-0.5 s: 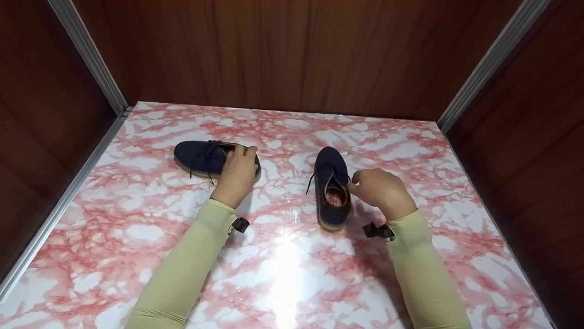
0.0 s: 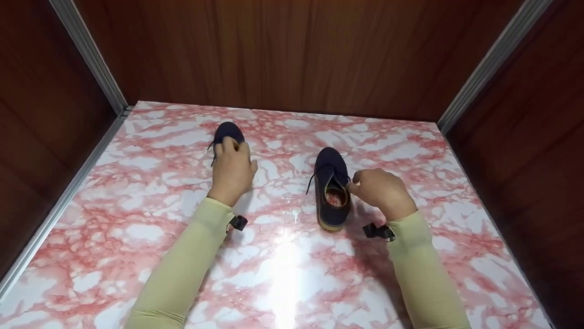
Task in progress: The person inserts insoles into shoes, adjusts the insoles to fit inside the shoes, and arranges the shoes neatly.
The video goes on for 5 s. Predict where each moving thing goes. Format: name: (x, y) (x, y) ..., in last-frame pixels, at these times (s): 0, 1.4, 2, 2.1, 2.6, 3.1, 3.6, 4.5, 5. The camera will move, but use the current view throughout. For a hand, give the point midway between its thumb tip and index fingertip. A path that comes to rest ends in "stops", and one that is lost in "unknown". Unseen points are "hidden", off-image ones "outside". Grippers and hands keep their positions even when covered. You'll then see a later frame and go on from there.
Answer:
navy lace-up shoe: (230, 154) (234, 165) (236, 171) (237, 172) (237, 175) (238, 179) (241, 180) (272, 183) (283, 186)
navy lace-up shoe: (332, 188) (332, 188) (332, 188) (332, 188) (332, 188) (332, 188) (331, 188) (325, 187) (316, 187)
left hand: (256, 153) (249, 151) (251, 156) (251, 152) (247, 154) (241, 148) (247, 154) (277, 158) (287, 162)
right hand: (355, 183) (355, 181) (353, 181) (353, 180) (354, 178) (352, 165) (346, 173) (340, 173) (328, 174)

